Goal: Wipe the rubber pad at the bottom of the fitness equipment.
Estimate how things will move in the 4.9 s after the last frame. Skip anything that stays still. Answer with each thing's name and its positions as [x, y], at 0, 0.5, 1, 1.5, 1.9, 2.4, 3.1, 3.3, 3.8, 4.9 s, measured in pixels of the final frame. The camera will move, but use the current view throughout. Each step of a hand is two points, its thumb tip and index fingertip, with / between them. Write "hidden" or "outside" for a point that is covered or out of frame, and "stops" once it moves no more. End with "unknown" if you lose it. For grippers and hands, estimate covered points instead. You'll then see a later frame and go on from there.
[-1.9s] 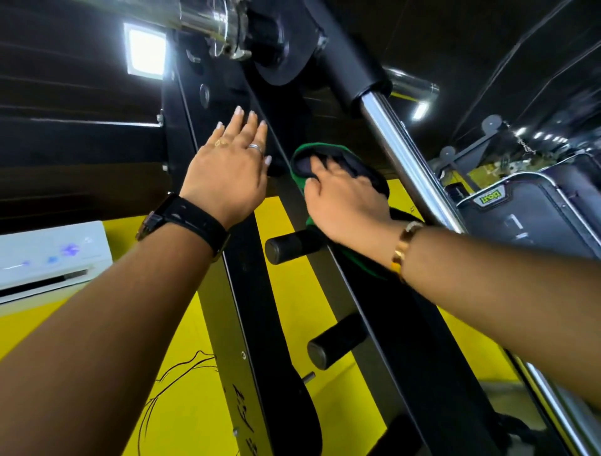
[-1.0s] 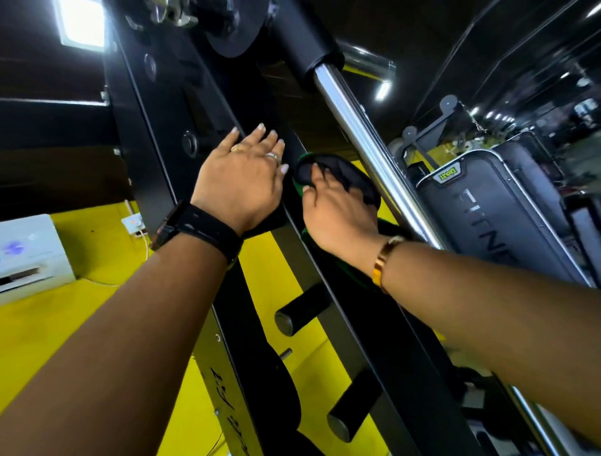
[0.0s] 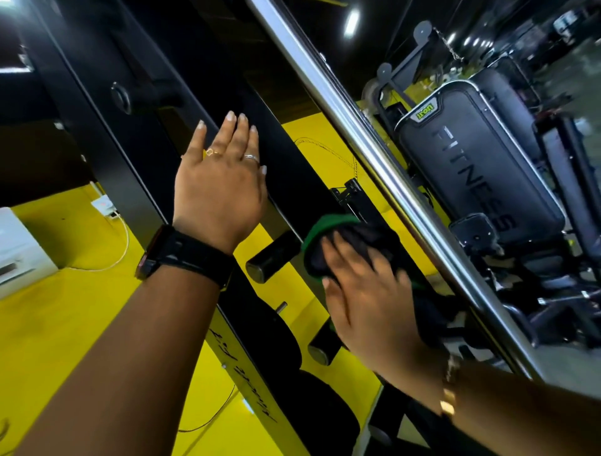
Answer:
black and green cleaning cloth: [352, 246] [296, 144] [324, 165] [399, 287] [411, 307] [439, 332] [477, 411] [498, 411] [508, 441] outside
left hand: [262, 161]/[249, 115] [221, 152]/[192, 109] [248, 171]/[223, 125] [316, 217]/[293, 168] [342, 258]/[319, 211] [363, 287]/[341, 239] [412, 334]/[390, 287] [422, 352]/[400, 305] [437, 382]/[414, 329] [468, 433]/[451, 377]
right hand: [329, 276]/[325, 241] [254, 156]/[249, 122] [290, 182]/[284, 153] [373, 311]/[365, 277] [381, 335]/[375, 300] [407, 355]/[402, 315] [457, 441]/[452, 418] [484, 429]/[476, 398] outside/[484, 429] outside

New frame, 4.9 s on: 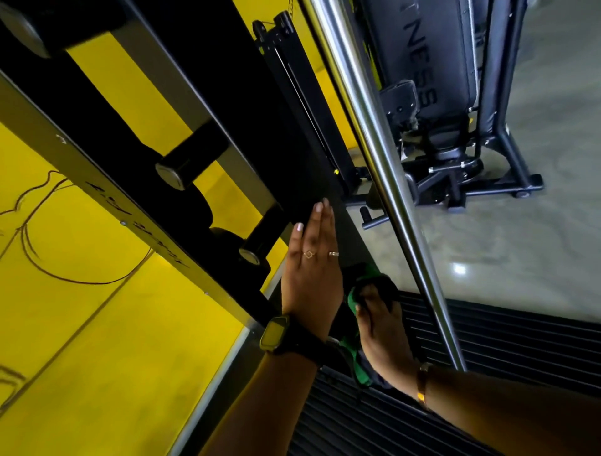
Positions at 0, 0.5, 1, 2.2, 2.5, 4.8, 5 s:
black and green cleaning cloth: [371, 291] [371, 280] [373, 282] hidden hidden [435, 368] [433, 363]
left hand: [334, 252]/[330, 208] [344, 256]/[338, 217] [352, 258]/[343, 218] unknown
right hand: [358, 304]/[355, 290] [362, 294]/[358, 280] [365, 296]/[363, 278] unknown

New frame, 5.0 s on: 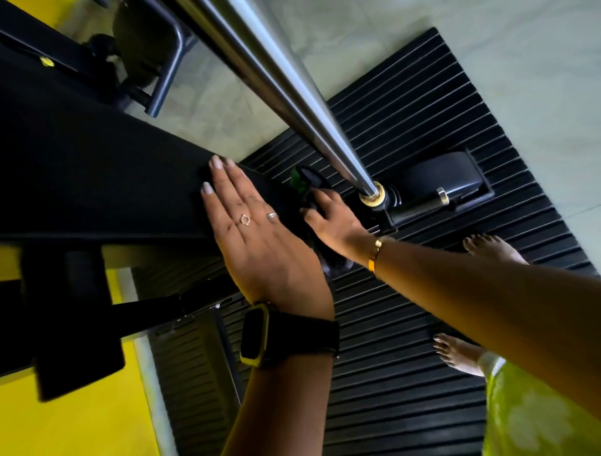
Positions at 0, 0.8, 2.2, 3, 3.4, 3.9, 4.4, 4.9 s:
black and green cleaning cloth: [312, 190] [319, 201] hidden hidden hidden hidden hidden hidden
right hand: [298, 208]/[308, 189] [313, 212]/[319, 195] unknown

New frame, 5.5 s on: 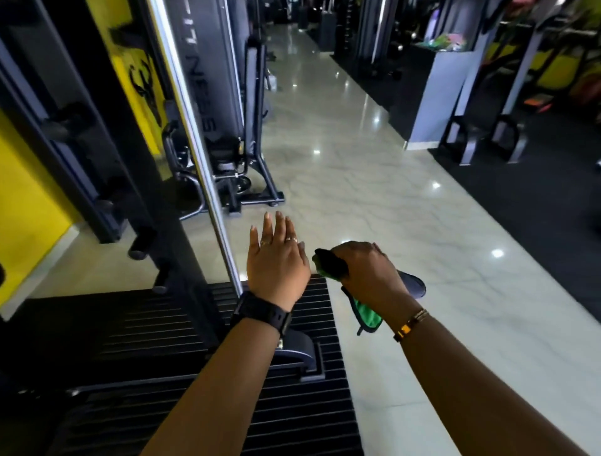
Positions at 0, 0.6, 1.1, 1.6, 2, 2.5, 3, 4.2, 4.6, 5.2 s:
black and green cleaning cloth: [357, 287] [475, 244] [473, 227] [431, 175] [403, 149] [354, 130] [266, 122] [161, 70] outside outside
left hand: [299, 236]/[285, 207] [435, 198]/[417, 179] [439, 192]/[422, 176] [398, 153]/[386, 142] [380, 132]/[369, 125] [337, 122]/[324, 116] [260, 120]/[244, 115] [157, 41]/[133, 37] outside outside
right hand: [331, 263]/[334, 266] [467, 227]/[456, 214] [466, 210]/[456, 201] [425, 162]/[421, 158] [402, 151]/[395, 138] [351, 130]/[342, 120] [272, 123]/[262, 116] [152, 69]/[133, 26] outside outside

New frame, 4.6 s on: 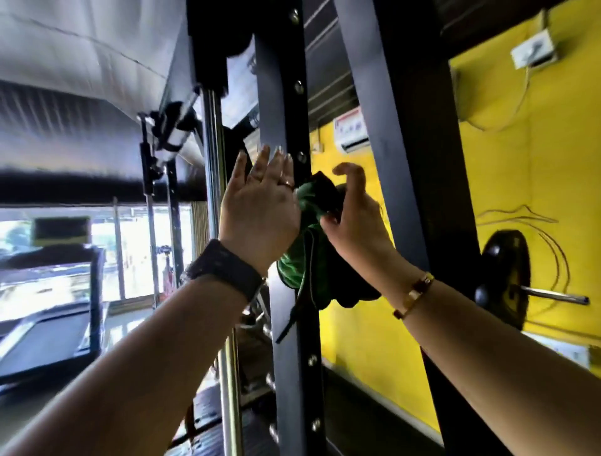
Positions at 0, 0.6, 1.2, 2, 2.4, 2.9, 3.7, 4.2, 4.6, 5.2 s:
black and green cleaning cloth: [319, 249] [289, 45] [280, 47] [287, 30] [286, 34] [286, 75] [286, 94] [292, 154] [285, 121] [294, 166]
left hand: [296, 188]/[284, 150] [241, 94]/[220, 44] [241, 106]/[216, 50] [240, 109]/[218, 56] [238, 110]/[218, 55] [241, 128]/[218, 77] [247, 129]/[225, 93] [240, 160]/[223, 121] [240, 169]/[227, 129] [240, 179]/[229, 143]
right hand: [324, 210]/[333, 168] [293, 12]/outside [279, 5]/outside [268, 40]/[297, 1] [270, 3]/outside [278, 82]/[289, 42] [277, 106]/[286, 68] [278, 169]/[284, 136] [275, 133]/[283, 94] [280, 183]/[285, 151]

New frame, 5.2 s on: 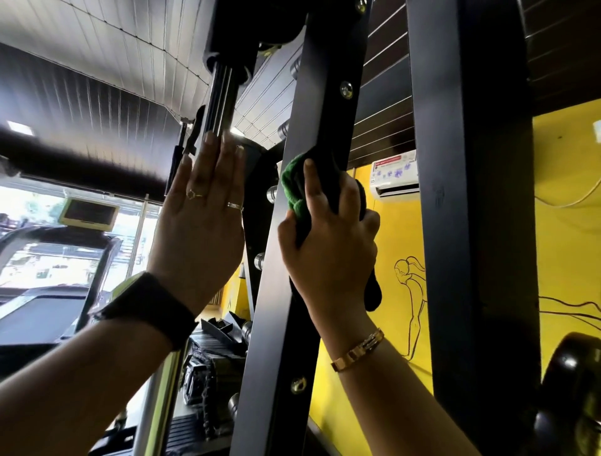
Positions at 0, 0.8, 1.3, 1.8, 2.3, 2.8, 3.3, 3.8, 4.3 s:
black and green cleaning cloth: [319, 193] [318, 199] [304, 289] [307, 265] [290, 375] [294, 337] outside [279, 452] outside
left hand: [236, 194]/[233, 140] [226, 237]/[223, 178] [222, 268]/[218, 207] [217, 302]/[213, 245] [203, 341]/[203, 286] [199, 393]/[203, 339] outside/[199, 421] outside outside
right hand: [293, 212]/[311, 170] [293, 215]/[313, 174] [276, 311]/[301, 258] [282, 280]/[307, 235] [263, 395]/[290, 342] [270, 354]/[298, 306] outside outside/[270, 416] outside

